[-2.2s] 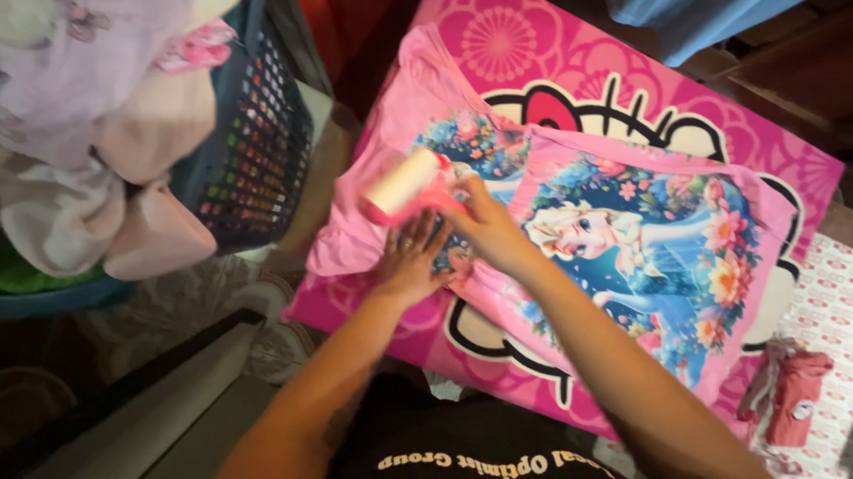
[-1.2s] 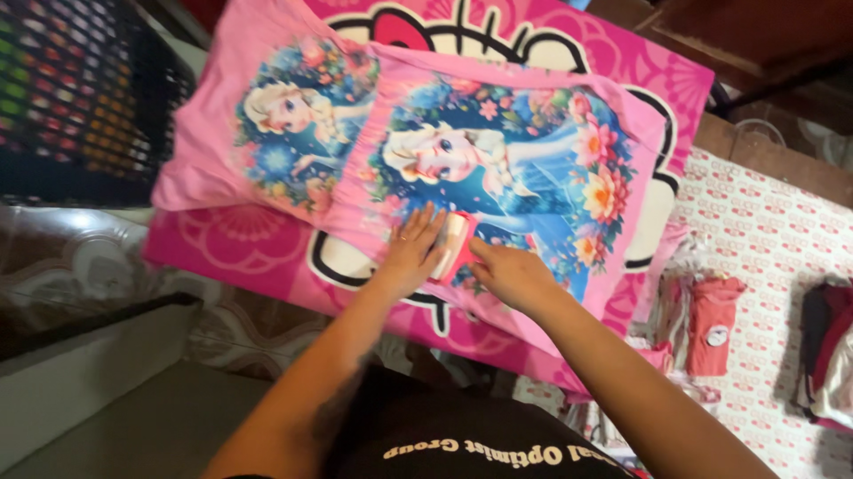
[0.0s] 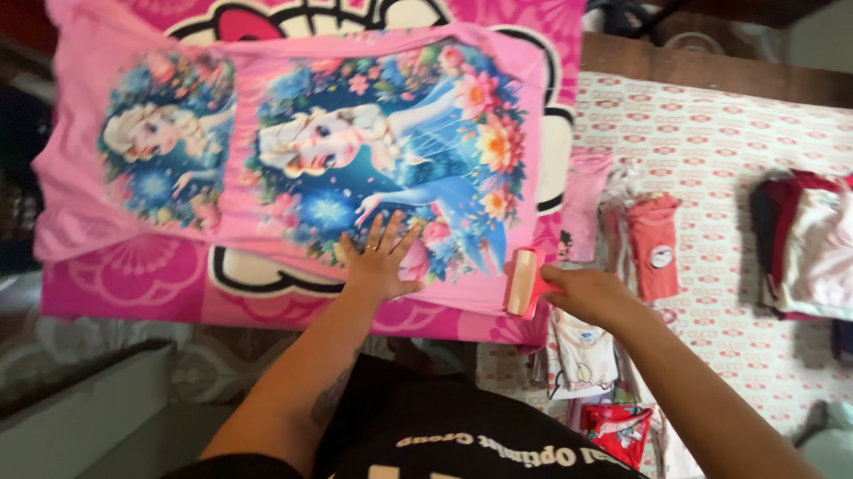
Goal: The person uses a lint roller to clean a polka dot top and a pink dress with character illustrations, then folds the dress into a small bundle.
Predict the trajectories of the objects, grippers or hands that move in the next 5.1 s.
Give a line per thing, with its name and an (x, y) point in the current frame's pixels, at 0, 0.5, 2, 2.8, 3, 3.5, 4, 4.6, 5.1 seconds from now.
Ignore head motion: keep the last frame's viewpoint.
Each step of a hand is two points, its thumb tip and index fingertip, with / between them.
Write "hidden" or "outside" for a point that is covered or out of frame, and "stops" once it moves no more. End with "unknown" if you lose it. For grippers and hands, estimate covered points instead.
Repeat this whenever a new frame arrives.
pink lint roller: (526, 283) (557, 251) (217, 131) (115, 51) (121, 59) (110, 47) (225, 136) (256, 140) (376, 153)
left hand: (421, 291)/(418, 226) (387, 250)/(387, 203) (201, 205)/(210, 202) (277, 220)/(300, 202) (233, 176)/(233, 142) (197, 172)/(174, 102) (170, 176)/(154, 88) (266, 165)/(252, 133) (354, 185)/(338, 144)
right hand: (541, 303)/(542, 275) (572, 258)/(574, 248) (230, 147)/(250, 133) (139, 71)/(160, 61) (137, 75)/(156, 62) (137, 43)/(150, 35) (251, 143)/(257, 125) (282, 153)/(292, 141) (400, 167)/(404, 151)

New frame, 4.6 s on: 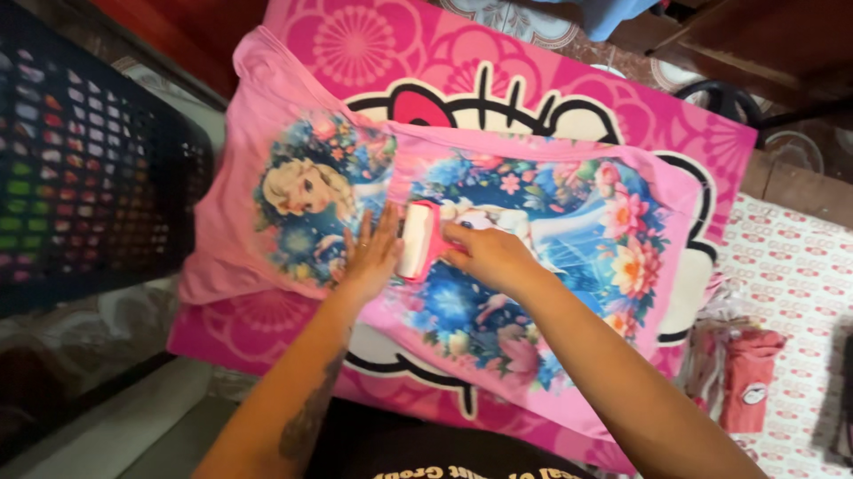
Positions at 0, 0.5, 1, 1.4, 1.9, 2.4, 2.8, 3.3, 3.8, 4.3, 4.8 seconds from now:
pink lint roller: (421, 241) (532, 270) (613, 305) (692, 293) (524, 201) (456, 161) (477, 159) (537, 172) (724, 185) (721, 94) (517, 146)
left hand: (404, 246)/(395, 211) (485, 281)/(479, 239) (499, 310)/(479, 235) (486, 291)/(471, 226) (434, 174)/(439, 154) (407, 188)/(397, 126) (400, 220)/(380, 137) (398, 223)/(374, 136) (435, 181)/(435, 158) (496, 159)/(507, 119) (477, 215)/(466, 124)
right hand: (449, 262)/(454, 245) (559, 293)/(559, 270) (646, 323)/(640, 297) (734, 313)/(728, 303) (558, 205)/(556, 201) (484, 170)/(483, 157) (502, 165)/(495, 141) (569, 177)/(562, 158) (713, 224)/(710, 235) (679, 151)/(689, 141) (537, 145)/(546, 144)

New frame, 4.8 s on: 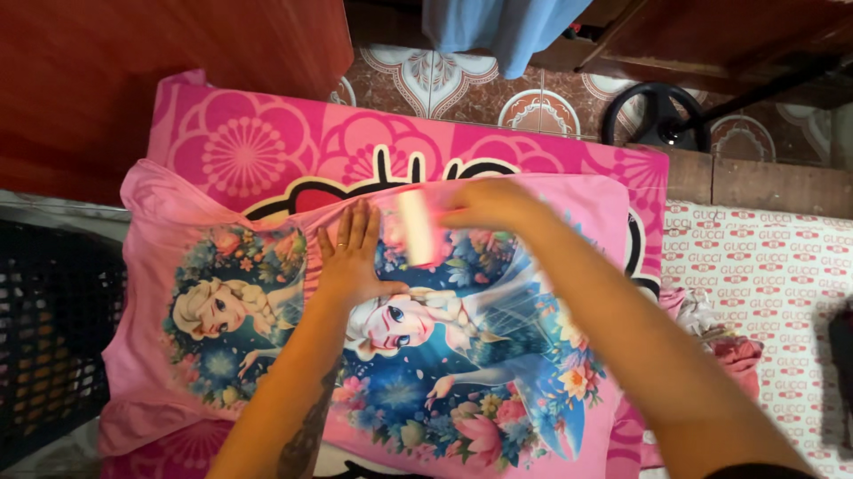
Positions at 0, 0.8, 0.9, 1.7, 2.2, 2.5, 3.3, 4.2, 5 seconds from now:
pink lint roller: (422, 226) (553, 213) (599, 214) (388, 329) (520, 346) (558, 354) (590, 418) (521, 429) (555, 257)
pink dress with Elsa print: (376, 322) (376, 322) (376, 322) (376, 322) (376, 322) (376, 322) (376, 322) (392, 298) (390, 266)
left hand: (404, 295)/(372, 208) (399, 297)/(372, 210) (399, 295)/(370, 209) (360, 367)/(336, 283) (356, 366)/(328, 280) (503, 387)/(502, 320) (468, 391)/(475, 352) (139, 410)/(154, 384) (148, 293)/(154, 296)
right hand: (439, 225)/(455, 215) (578, 215)/(596, 222) (629, 217)/(645, 226) (403, 331)/(414, 301) (538, 351)/(548, 346) (574, 358)/(580, 351) (605, 456)/(597, 428) (534, 472)/(551, 450) (573, 295)/(580, 286)

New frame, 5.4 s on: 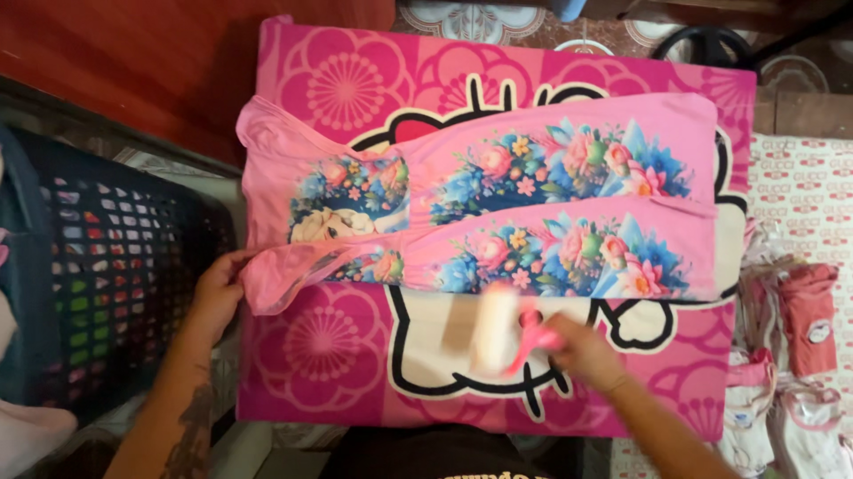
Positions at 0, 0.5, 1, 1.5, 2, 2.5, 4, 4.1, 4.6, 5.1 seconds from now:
pink lint roller: (507, 334) (489, 347) stops
pink dress with Elsa print: (480, 210) (481, 202) (486, 206) (473, 208) (495, 227) (494, 234) (489, 248) (489, 250) (492, 252) (494, 257)
left hand: (251, 285)/(259, 254) (254, 246)/(258, 239) (260, 263)/(248, 248) (260, 263)/(251, 261) (253, 259)/(217, 241) (314, 159)/(321, 139) (287, 262)/(285, 240) (283, 262)/(278, 241) (400, 251)/(388, 210) (506, 264)/(487, 224)
right hand: (548, 346)/(547, 329) (629, 230)/(641, 203) (702, 245)/(743, 239) (685, 279)/(694, 285) (720, 314)/(770, 326) (668, 161)/(668, 126) (680, 327)/(683, 312) (674, 323)/(681, 309) (613, 255)/(643, 223) (717, 298)/(772, 299)

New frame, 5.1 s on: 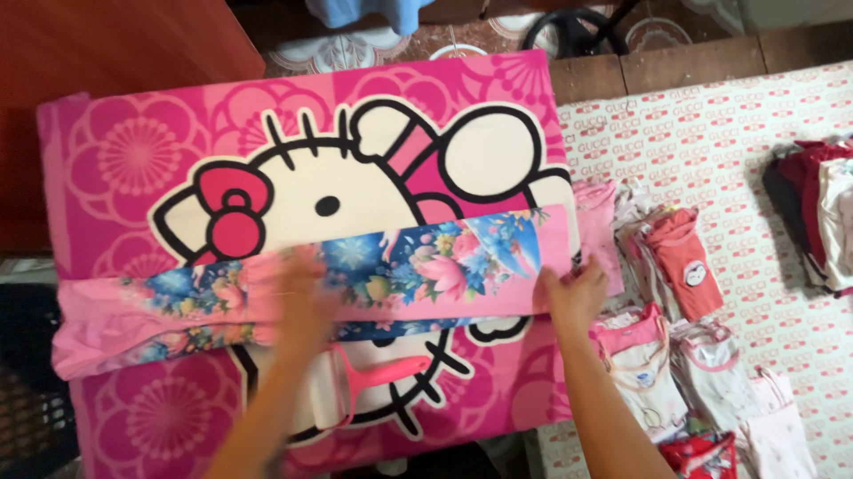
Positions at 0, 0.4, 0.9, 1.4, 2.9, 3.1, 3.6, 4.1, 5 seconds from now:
pink dress with Elsa print: (333, 286) (326, 289) (268, 291) (261, 298) (218, 305) (218, 304) (416, 203) (438, 219) (439, 220)
left hand: (339, 292)/(312, 258) (449, 301)/(440, 267) (375, 281)/(355, 237) (411, 285)/(389, 261) (160, 302)/(177, 303) (159, 267)/(203, 286) (367, 196)/(390, 196) (411, 236)/(397, 233) (414, 223)/(399, 209)
right hand: (545, 270)/(590, 258) (520, 281)/(537, 246) (425, 297)/(438, 260) (427, 291)/(441, 260) (257, 316)/(280, 285) (232, 319)/(234, 281) (408, 284)/(371, 265) (461, 279)/(468, 254) (469, 217)/(482, 210)

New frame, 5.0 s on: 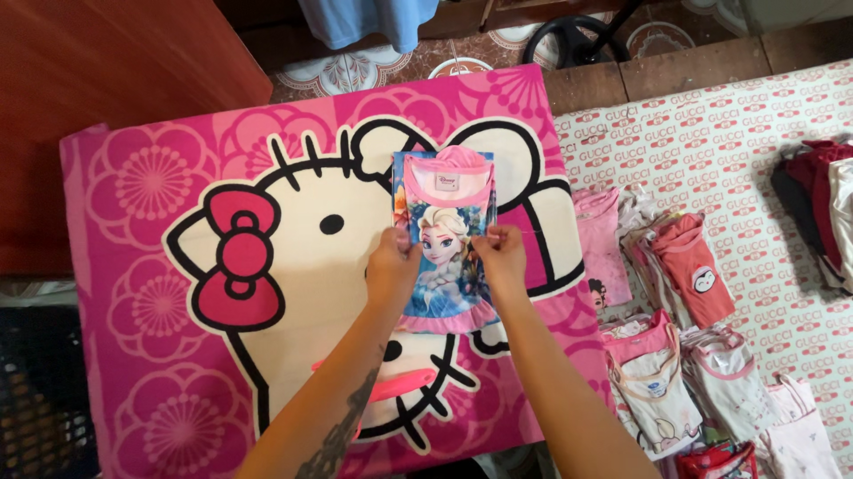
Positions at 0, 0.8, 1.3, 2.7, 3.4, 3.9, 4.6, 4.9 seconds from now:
pink lint roller: (378, 391) (378, 391) (378, 391) (378, 391) (472, 258) (446, 236) (419, 211) (453, 241)
left hand: (420, 247)/(405, 235) (411, 235)/(409, 193) (417, 254)/(401, 233) (409, 327)/(393, 323) (344, 283)/(352, 276) (447, 371)/(454, 315) (450, 373)/(456, 318) (442, 378)/(461, 324)
right hand: (474, 239)/(487, 232) (477, 224)/(476, 184) (468, 243)/(487, 236) (403, 269)/(418, 221) (468, 296)/(493, 283) (445, 260)/(461, 257) (417, 236)/(437, 219) (457, 266)/(472, 249)

